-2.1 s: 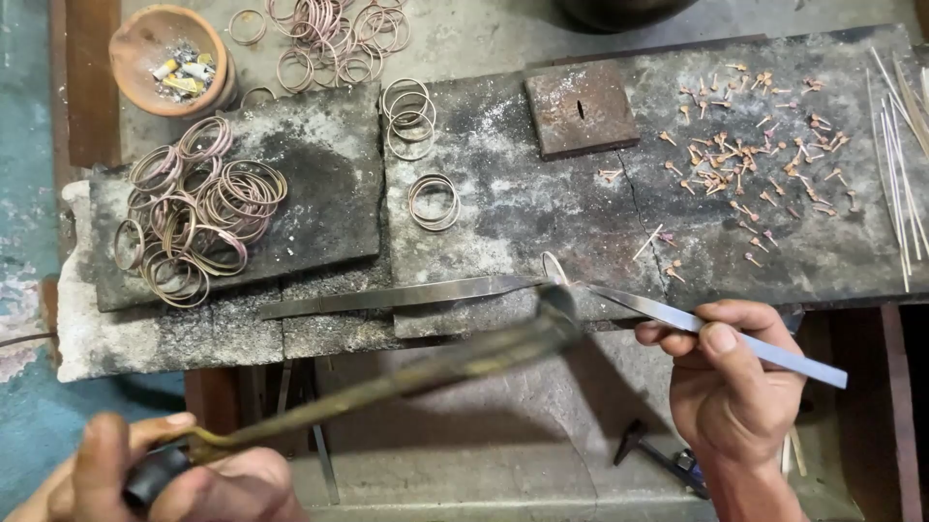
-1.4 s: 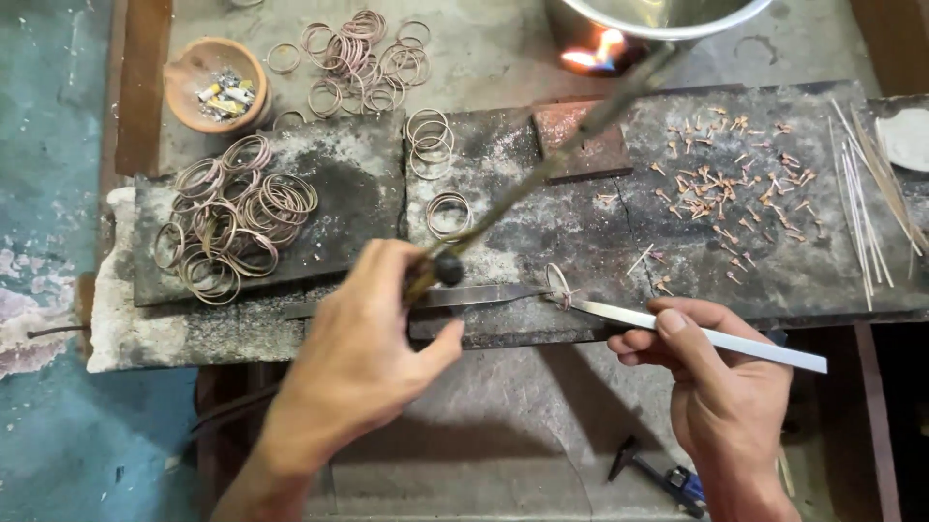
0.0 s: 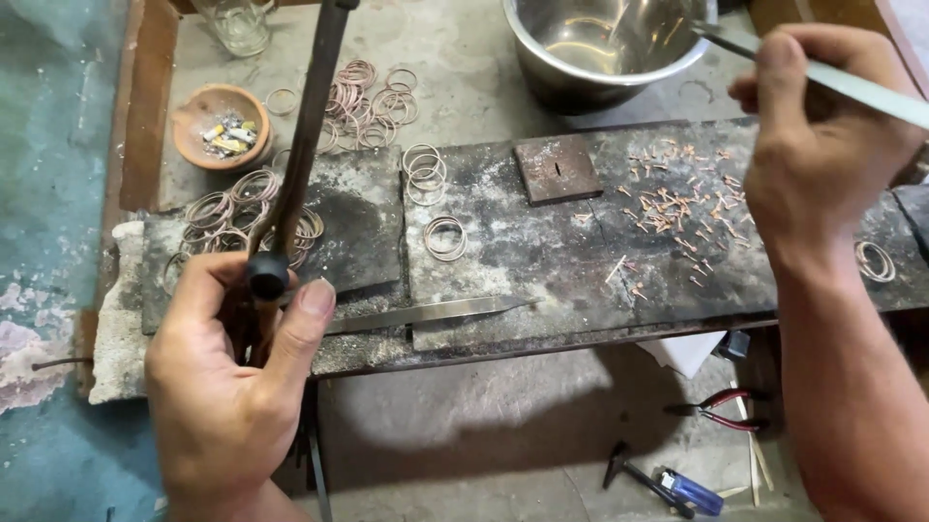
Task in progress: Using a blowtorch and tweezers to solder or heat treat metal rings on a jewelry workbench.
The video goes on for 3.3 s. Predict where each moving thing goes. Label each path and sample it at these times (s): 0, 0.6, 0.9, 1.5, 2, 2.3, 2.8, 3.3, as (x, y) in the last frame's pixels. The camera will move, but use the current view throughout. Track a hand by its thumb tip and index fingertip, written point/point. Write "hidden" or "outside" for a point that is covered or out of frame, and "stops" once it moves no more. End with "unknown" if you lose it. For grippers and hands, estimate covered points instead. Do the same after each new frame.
brass blowtorch: (302, 152) (310, 162) (293, 163) (311, 159) (366, 165) (495, 164) (546, 207) (546, 198)
steel tweezers: (827, 77) (583, 277) (567, 255) (573, 236) (703, 233) (689, 339) (686, 343) (640, 339)
metal ring: (444, 236) (444, 236) (444, 236) (445, 236) (560, 278) (555, 275) (561, 285) (545, 299)
left hand: (316, 291)/(278, 287) (320, 291)/(279, 293) (307, 290)/(267, 295) (322, 290)/(278, 292) (366, 287)/(315, 286) (448, 307)/(412, 276) (450, 321)/(444, 286) (448, 323)/(438, 286)
right hand: (773, 29)/(774, 35) (536, 266)/(545, 250) (520, 242)/(528, 238) (518, 233)/(527, 233) (646, 274)/(623, 241) (632, 341)/(634, 304) (678, 340)/(671, 320) (651, 339)/(639, 328)

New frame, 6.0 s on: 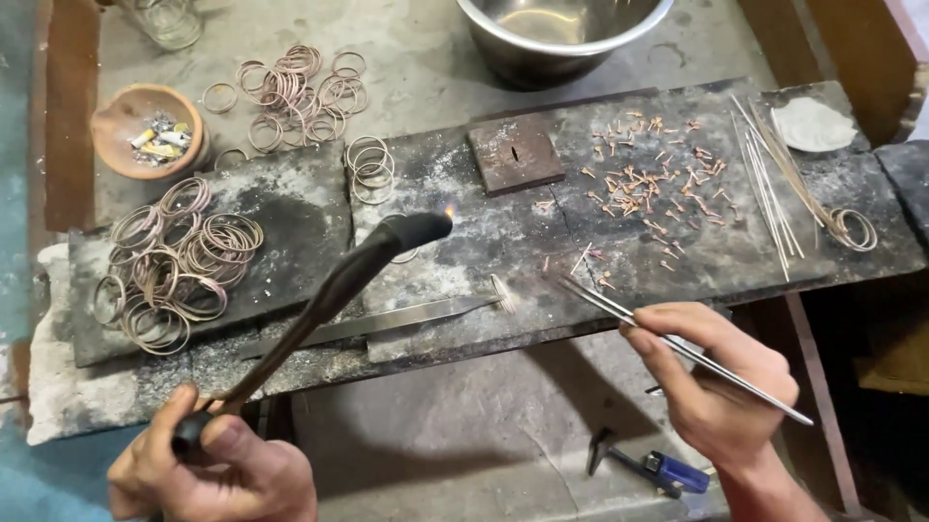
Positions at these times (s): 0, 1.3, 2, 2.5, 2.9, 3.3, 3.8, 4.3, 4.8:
brass blowtorch: (308, 325) (322, 321) (346, 343) (306, 348) (307, 350) (312, 368) (357, 391) (366, 407) (354, 408)
steel tweezers: (685, 349) (917, 311) (682, 365) (751, 338) (728, 320) (727, 315) (672, 326) stops
left hand: (215, 427)/(179, 387) (223, 419)/(183, 377) (215, 433)/(186, 406) (244, 444)/(153, 416) (201, 455)/(197, 448) (190, 469)/(164, 430) (188, 463)/(158, 413) (199, 501)/(172, 446) (214, 494)/(193, 490)
right hand: (636, 334)/(646, 321) (876, 279)/(857, 301) (640, 349)/(651, 343) (734, 319)/(731, 307) (712, 302)/(709, 296) (711, 295)/(707, 288) (660, 337)/(668, 311) stops

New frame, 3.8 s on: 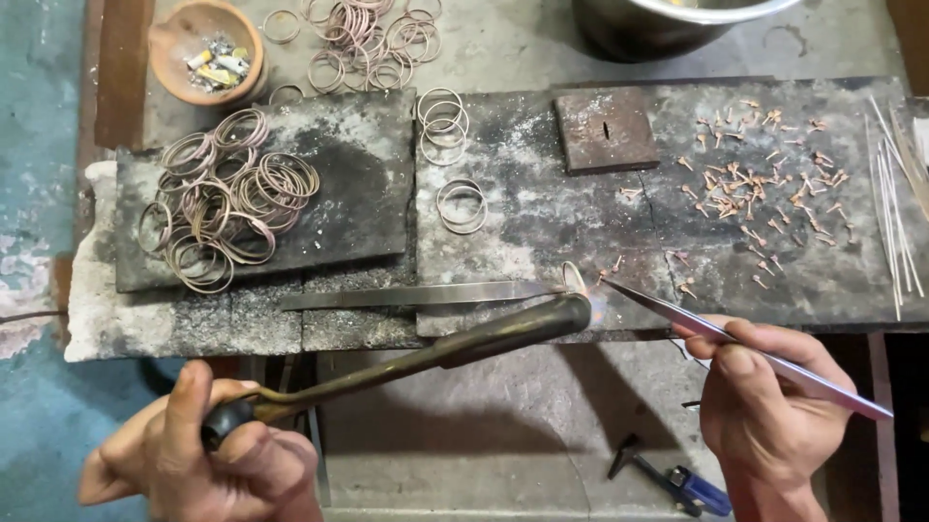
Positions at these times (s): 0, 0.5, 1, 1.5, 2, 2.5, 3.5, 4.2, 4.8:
brass blowtorch: (399, 368) (404, 385) (396, 386) (393, 390) (391, 386) (395, 383) (352, 331) stops
steel tweezers: (748, 349) (750, 347) (747, 349) (746, 349) (742, 350) (742, 351) (807, 367) (713, 400) (723, 385)
left hand: (220, 420)/(194, 363) (227, 459)/(204, 397) (242, 454)/(229, 457) (208, 474)/(149, 391) (210, 476)/(155, 392) (213, 467)/(158, 386) (196, 448)/(133, 380) (265, 459)/(219, 427) (202, 438)/(143, 369)
right hand: (731, 359)/(745, 332) (734, 358)/(750, 333) (734, 361)/(747, 333) (731, 363)/(744, 333) (724, 365)/(739, 337) (724, 366)/(737, 338) (784, 334)/(792, 336) (681, 372)/(693, 360) (691, 354)/(698, 347)

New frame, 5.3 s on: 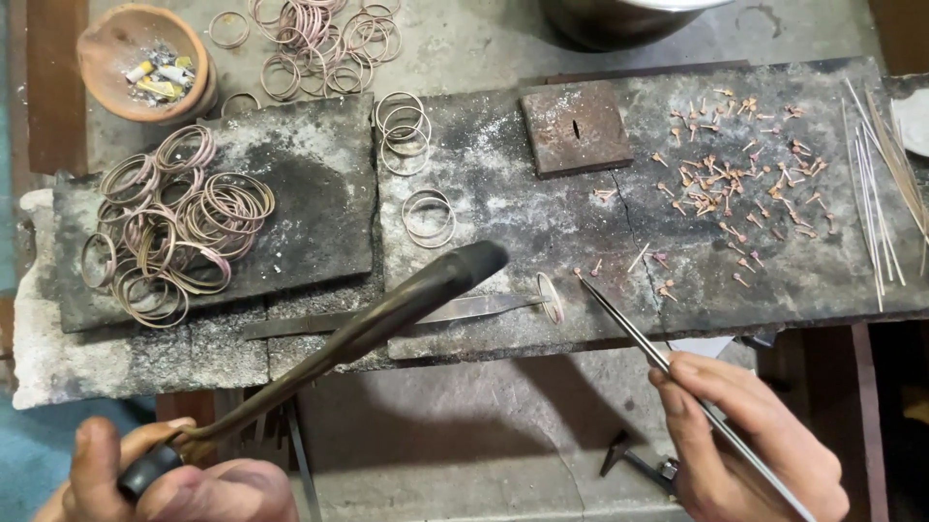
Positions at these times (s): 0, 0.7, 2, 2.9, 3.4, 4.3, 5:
brass blowtorch: (324, 358) (422, 340) (418, 358) (416, 360) (418, 358) (374, 350) (368, 341)
steel tweezers: (697, 400) (712, 394) (697, 390) (691, 389) (687, 386) (679, 381) (672, 387)
left hand: (174, 498)/(150, 438) (235, 422)/(189, 341) (256, 453)/(244, 431) (285, 448)/(247, 439) (286, 446)/(244, 430) (225, 414)/(239, 431) (243, 469)/(221, 427)

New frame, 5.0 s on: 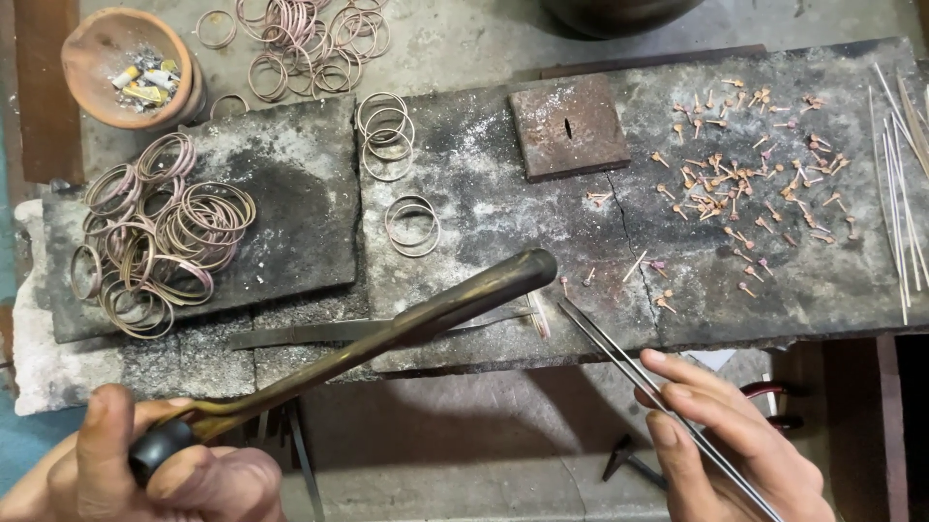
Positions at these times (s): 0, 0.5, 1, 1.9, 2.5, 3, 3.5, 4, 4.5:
brass blowtorch: (356, 354) (393, 373) (397, 371) (402, 366) (408, 367) stops
steel tweezers: (668, 410) (708, 407) (752, 366) stops
left hand: (225, 487)/(206, 443) (211, 475)/(134, 391) (209, 470)/(148, 391) (216, 461)/(156, 378) (220, 461)/(162, 380) (226, 472)/(170, 391) (218, 472)/(156, 388) stops
right hand: (660, 414)/(668, 389) (678, 402)/(682, 373) (696, 357)/(705, 332) (697, 353)/(700, 329) (703, 356)/(703, 329) stops

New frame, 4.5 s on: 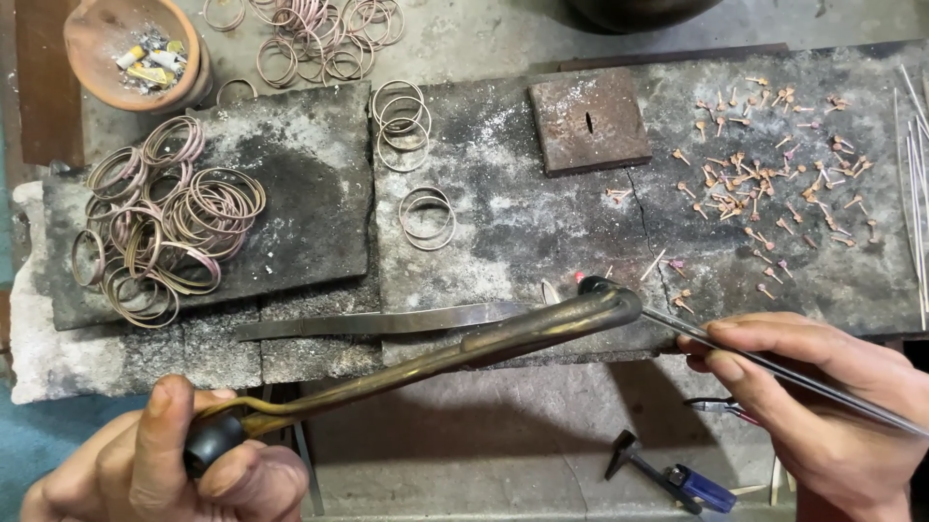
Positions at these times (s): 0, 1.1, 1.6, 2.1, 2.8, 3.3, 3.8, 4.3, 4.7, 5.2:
brass blowtorch: (415, 368) (414, 368) (412, 370) (411, 371) (367, 357) (362, 351) (373, 347) (356, 351) (387, 349) (423, 353)
steel tweezers: (769, 368) (768, 366) (768, 365) (769, 364) (759, 364) (776, 366) (763, 383) (774, 342) (782, 407) (779, 421)
left hand: (221, 468)/(161, 379) (220, 472)/(160, 381) (219, 471)/(151, 383) (222, 479)/(154, 388) (196, 453)/(171, 467) (211, 484)/(166, 479) (210, 477)/(179, 465) (195, 479)/(160, 444) (191, 460)/(139, 371) (228, 445)/(188, 361)
right hand: (718, 357)/(716, 328) (721, 358)/(717, 330) (718, 358)/(714, 329) (719, 356)/(715, 328) (723, 359)/(721, 331) (752, 363)/(764, 352) (712, 371)/(729, 345) (737, 346)/(733, 310) (736, 372)/(738, 354) (729, 399)/(736, 381)

